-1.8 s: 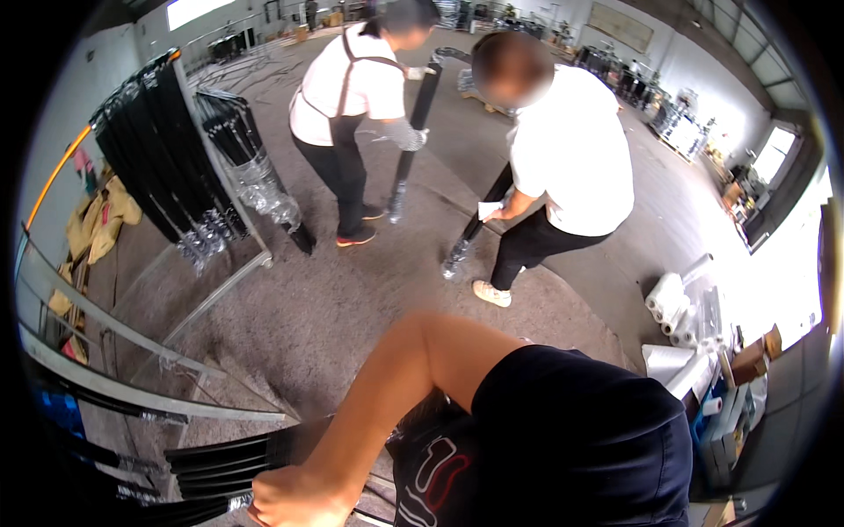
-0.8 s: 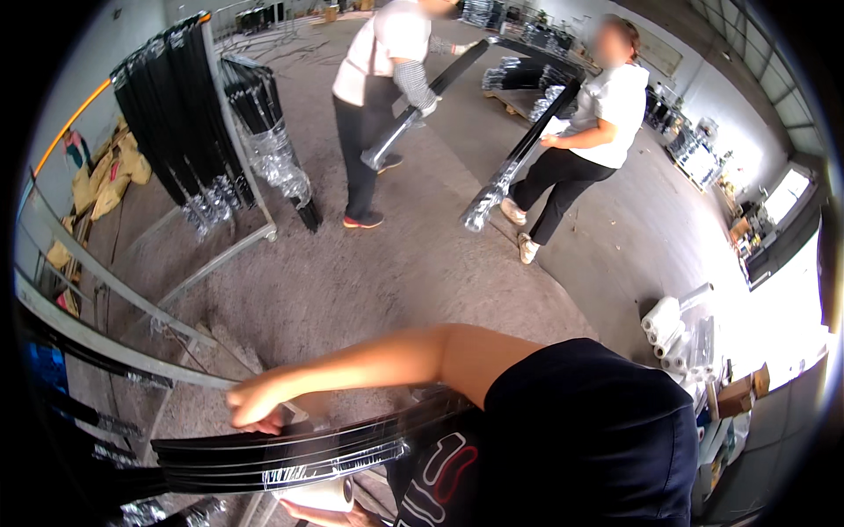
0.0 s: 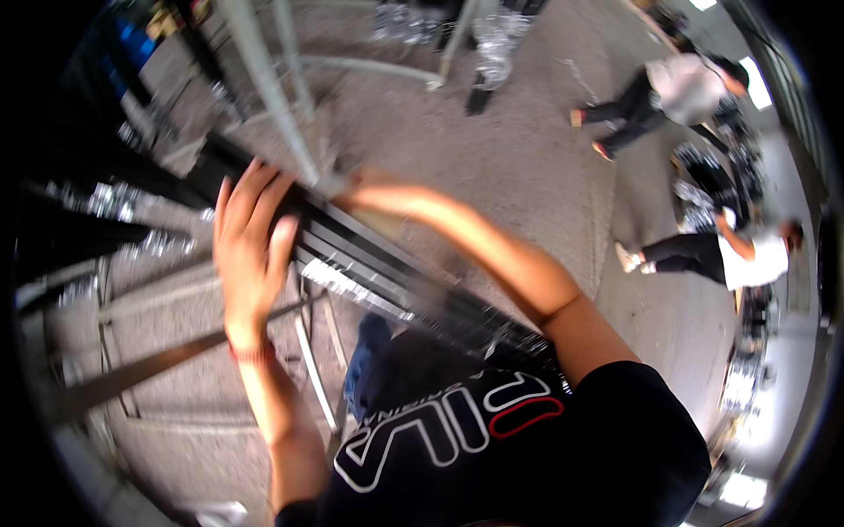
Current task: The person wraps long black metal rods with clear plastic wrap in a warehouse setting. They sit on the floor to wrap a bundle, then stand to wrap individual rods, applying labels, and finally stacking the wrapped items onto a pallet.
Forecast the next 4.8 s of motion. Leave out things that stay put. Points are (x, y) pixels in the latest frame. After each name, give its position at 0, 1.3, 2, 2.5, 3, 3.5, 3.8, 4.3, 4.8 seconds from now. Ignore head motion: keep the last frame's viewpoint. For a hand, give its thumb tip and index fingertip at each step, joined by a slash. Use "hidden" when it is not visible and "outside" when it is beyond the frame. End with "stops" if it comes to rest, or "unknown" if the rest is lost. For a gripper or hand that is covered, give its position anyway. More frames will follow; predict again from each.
roll of clear plastic wrap: hidden (292, 258) (300, 106) (215, 286) (282, 248) (324, 182) (260, 97) (186, 236) (240, 243)
bundle of black U-shaped metal rods: (382, 274) (340, 232) (328, 249) (357, 294) (357, 294) (323, 248) (332, 247) (348, 254) (348, 254)
left hand: (282, 214)/(287, 180) (309, 261)/(285, 248) (233, 185)/(262, 171) (189, 288)/(208, 256) (269, 247)/(270, 235) (225, 147)/(234, 142) (220, 133)/(221, 140) (154, 256)/(180, 219) (211, 246)/(231, 223)
right hand: (334, 203)/(341, 201) (350, 247)/(345, 253) (284, 91)/(288, 101) (197, 252)/(235, 247) (294, 205)/(308, 221) (290, 172)/(301, 179) (244, 80)/(240, 92) (162, 236)/(178, 224) (159, 231)/(195, 221)

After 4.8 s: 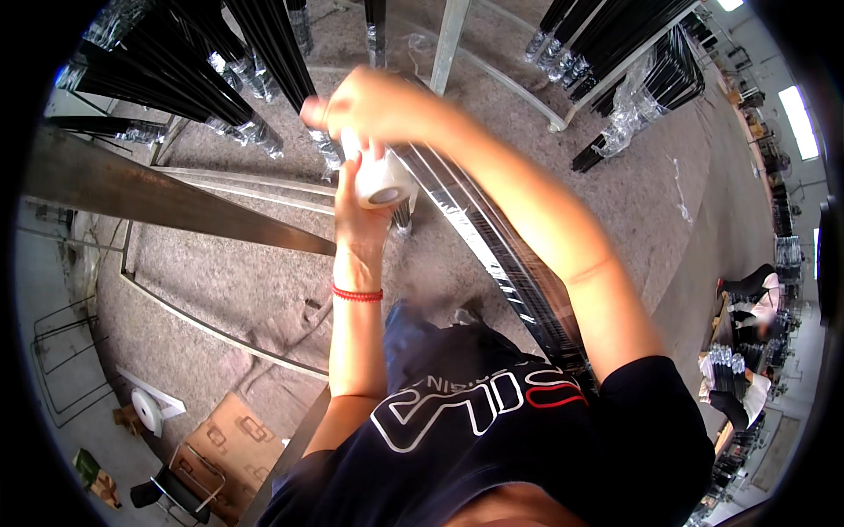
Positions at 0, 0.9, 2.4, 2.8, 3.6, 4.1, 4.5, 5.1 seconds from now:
roll of clear plastic wrap: (374, 171) hidden (331, 128) (367, 155) (408, 185) (404, 42) (338, 94) (342, 81)
bundle of black U-shaped metal rods: (485, 237) (485, 239) (491, 215) (491, 215) (482, 212) (492, 198) (470, 187) (470, 187)
left hand: (348, 157)/(372, 149) (493, 151)/(469, 157) (293, 133)/(318, 111) (346, 144)/(361, 133) (438, 95)/(444, 82) (385, 93)/(400, 84) (304, 130)/(352, 127) (285, 66)/(328, 54)
right hand: (316, 107)/(351, 124) (471, 133)/(451, 144) (287, 120)/(327, 112) (394, 45)/(403, 60) (428, 161)/(414, 172) (394, 26)/(403, 51) (312, 95)/(326, 98) (306, 66)/(324, 68)

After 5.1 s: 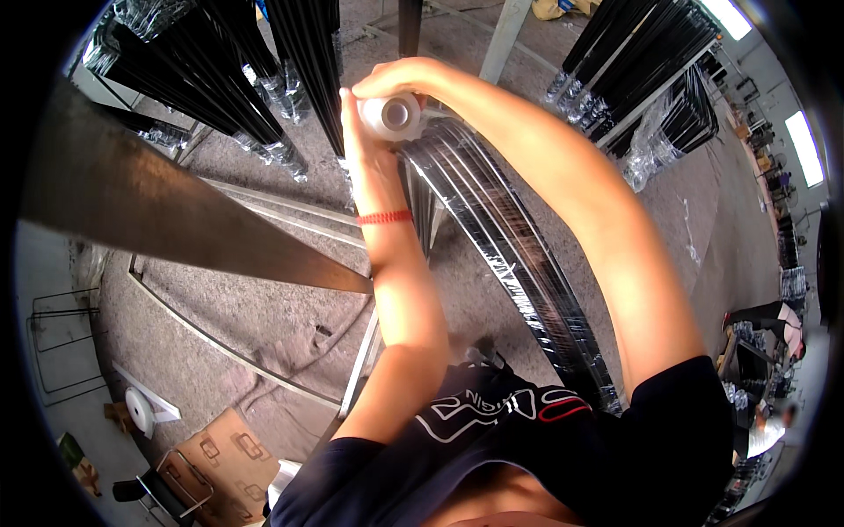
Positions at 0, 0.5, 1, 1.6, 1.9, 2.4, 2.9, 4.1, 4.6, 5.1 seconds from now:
roll of clear plastic wrap: (390, 116) (380, 129) (482, 222) (504, 168) (513, 145) (441, 87) (416, 7) (651, 475) (612, 440) (577, 427)
bundle of black U-shaped metal rods: (514, 244) (539, 273) (565, 258) (520, 250) (509, 261) (512, 256) (511, 256) (614, 352) (620, 312) (616, 332)
left hand: (337, 93)/(377, 86) (348, 111)/(373, 107) (459, 187)/(483, 185) (424, 176)/(414, 175) (389, 117)/(405, 121) (414, 136)/(407, 110) (415, 146)/(444, 127) (510, 204)/(540, 179) (554, 182)/(578, 169) (575, 211)/(592, 197)
right hand: (357, 96)/(371, 100) (442, 171)/(424, 114) (498, 125)/(485, 117) (495, 168)/(479, 178) (526, 122)/(504, 130) (448, 58)/(440, 68) outside (663, 495)/(641, 424) (616, 483)/(612, 408) (596, 442)/(583, 379)

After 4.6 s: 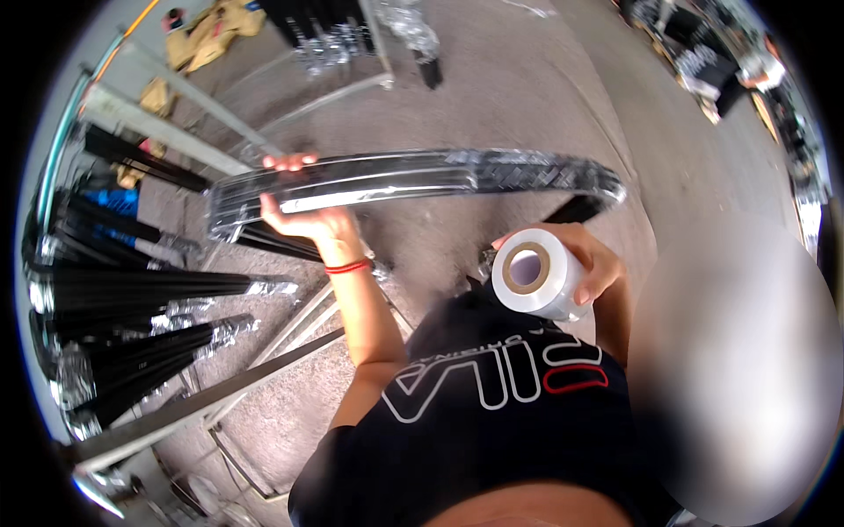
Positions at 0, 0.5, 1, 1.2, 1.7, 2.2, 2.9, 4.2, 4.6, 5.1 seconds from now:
roll of clear plastic wrap: (538, 274) (540, 273) (578, 203) (638, 174) (699, 114) (688, 113) (691, 71) (701, 70) (711, 82) (701, 90)
bundle of black U-shaped metal rods: (422, 175) (453, 183) (580, 143) (642, 121) (657, 75) (654, 71) (668, 65) stops
left hand: (267, 193)/(274, 159) (307, 176)/(314, 146) (292, 124)/(300, 102) (350, 35)/(368, 17) outside outside (631, 8)/(636, 7) (653, 18)/(656, 19) stops
right hand: (588, 310)/(512, 244) (564, 270)/(506, 231) (606, 205)/(545, 161) (664, 182)/(610, 157) (719, 122)/(679, 74) (701, 117)/(687, 98) (689, 71)/(683, 55) (702, 74)/(693, 58) (714, 83)/(707, 71) (699, 96)/(695, 76)

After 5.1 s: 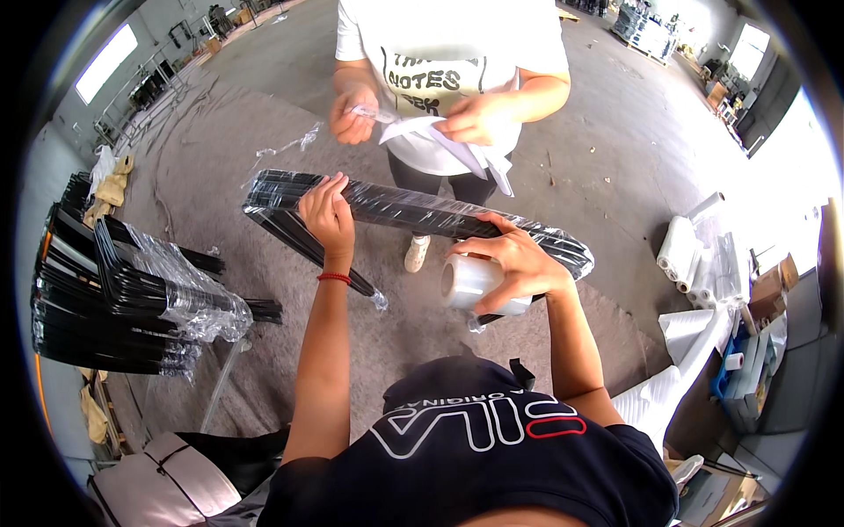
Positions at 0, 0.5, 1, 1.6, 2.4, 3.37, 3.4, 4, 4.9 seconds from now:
roll of clear plastic wrap: (483, 285) (484, 301) (470, 312) (469, 315) (459, 330) (495, 360) (497, 357) (497, 328) (380, 435)
bundle of black U-shaped metal rods: (415, 212) (418, 221) (413, 229) (408, 231) (435, 249) (420, 222) (423, 217) (539, 32) (539, 32)
left hand: (337, 193)/(345, 178) (335, 206)/(342, 191) (325, 213)/(333, 199) (326, 210)/(331, 196) (336, 233)/(348, 221) (325, 204)/(336, 184) (325, 195)/(338, 177) (482, 344)/(491, 318) (397, 439)/(378, 421)
right hand: (484, 311)/(458, 256) (490, 328)/(460, 271) (479, 336)/(448, 284) (481, 346)/(450, 292) (480, 354)/(446, 306) (507, 382)/(481, 319) (506, 381)/(480, 320) (503, 331)/(503, 302) outside

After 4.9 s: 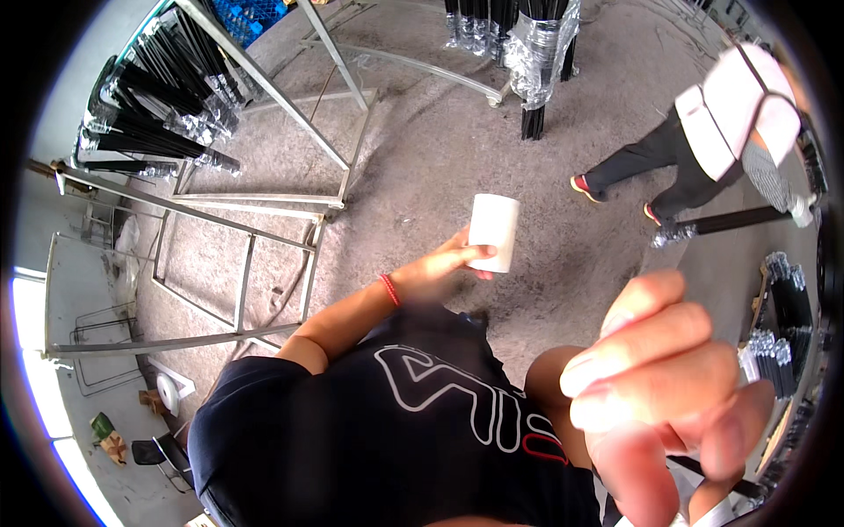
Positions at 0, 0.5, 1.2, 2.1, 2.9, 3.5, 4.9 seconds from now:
roll of clear plastic wrap: (492, 233) (317, 203) (110, 221) (48, 160) hidden hidden hidden
left hand: (495, 252)/(501, 233) (307, 228)/(327, 182) (132, 215)/(111, 217) (64, 161)/(52, 167) (461, 265)/(471, 268) (665, 363)/(664, 368) (759, 245)/(754, 235)
right hand: outside/(748, 419) (98, 421)/(75, 354) (111, 236)/(103, 203) (60, 175)/(55, 151) (479, 388)/(478, 384) (679, 391)/(679, 382) (757, 300)/(754, 297)

